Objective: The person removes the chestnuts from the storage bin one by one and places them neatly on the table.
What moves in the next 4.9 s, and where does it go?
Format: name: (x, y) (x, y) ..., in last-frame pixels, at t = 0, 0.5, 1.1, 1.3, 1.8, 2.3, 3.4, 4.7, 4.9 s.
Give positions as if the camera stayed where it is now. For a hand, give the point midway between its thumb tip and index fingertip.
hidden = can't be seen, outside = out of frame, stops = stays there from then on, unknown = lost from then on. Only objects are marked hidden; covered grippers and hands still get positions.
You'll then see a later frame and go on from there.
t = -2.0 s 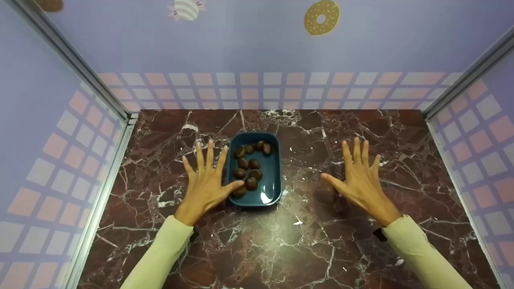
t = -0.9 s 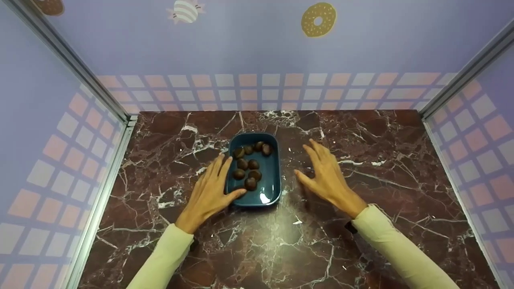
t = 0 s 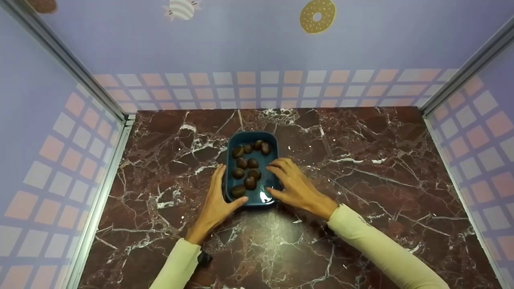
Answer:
brown chestnut: (250, 183) (250, 183) (250, 182) (249, 182) (249, 182) (249, 182) (251, 180) (298, 161) (302, 162)
right hand: (264, 174) (253, 176) (247, 178) (245, 178) (247, 177) (247, 178) (249, 177) (298, 160) (302, 160)

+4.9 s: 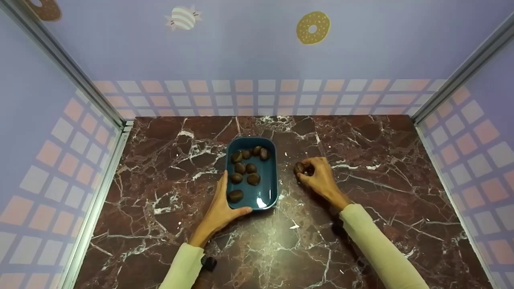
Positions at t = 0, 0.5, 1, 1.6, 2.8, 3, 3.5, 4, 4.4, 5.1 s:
brown chestnut: (254, 179) (254, 179) (254, 179) (254, 179) (253, 179) (253, 182) (253, 183) (253, 184) (252, 183) (263, 173)
right hand: (298, 166) (300, 166) (290, 165) (264, 169) (250, 177) (250, 179) (250, 180) (250, 180) (250, 179) (261, 171)

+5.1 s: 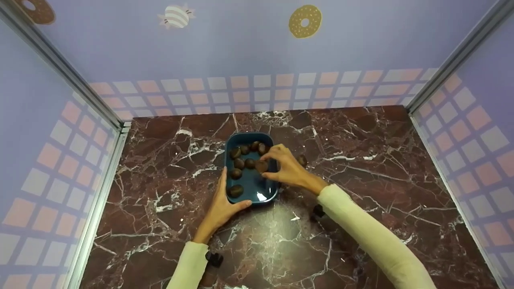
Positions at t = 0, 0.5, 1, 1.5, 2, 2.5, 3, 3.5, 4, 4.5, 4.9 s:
brown chestnut: (262, 167) (287, 163) (310, 163) (317, 161) stops
right hand: (259, 165) (284, 162) (307, 161) (315, 159) (313, 160) (312, 159) (300, 150) (276, 153) (258, 156) (250, 160) (246, 160)

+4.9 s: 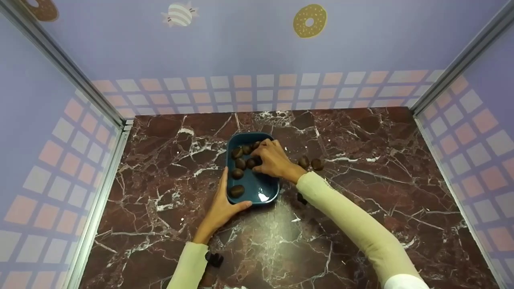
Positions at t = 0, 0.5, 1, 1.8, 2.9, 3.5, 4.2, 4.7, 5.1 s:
brown chestnut: (251, 163) (251, 163) (251, 163) (254, 159) (302, 157) (320, 161) (332, 163) stops
right hand: (247, 161) (248, 160) (249, 160) (251, 156) (299, 156) (319, 159) (330, 161) stops

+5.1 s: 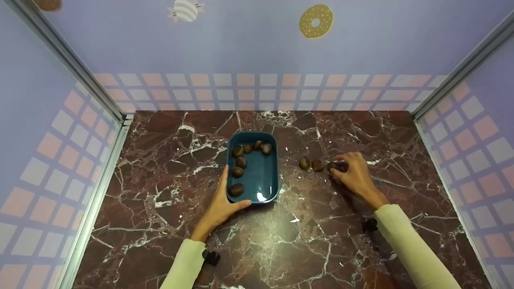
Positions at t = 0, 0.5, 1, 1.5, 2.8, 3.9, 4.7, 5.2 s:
brown chestnut: (236, 189) (236, 189) (236, 189) (236, 189) (237, 189) (241, 183) (276, 179) (295, 179)
right hand: (330, 161) (307, 160) (280, 168) (262, 173) (236, 185) (239, 181) (274, 177) (293, 176)

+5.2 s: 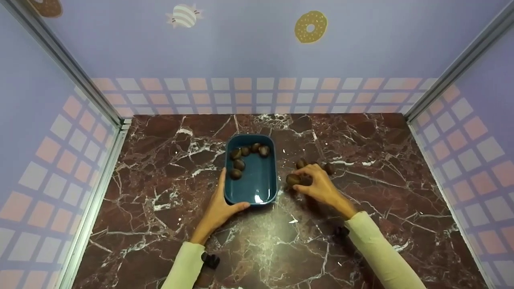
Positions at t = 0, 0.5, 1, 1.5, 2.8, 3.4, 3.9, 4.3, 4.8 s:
brown chestnut: (293, 180) (302, 181) stops
right hand: (291, 178) (301, 178) (302, 177) (298, 170) (244, 165) (234, 172) (235, 177) (236, 176) (243, 170)

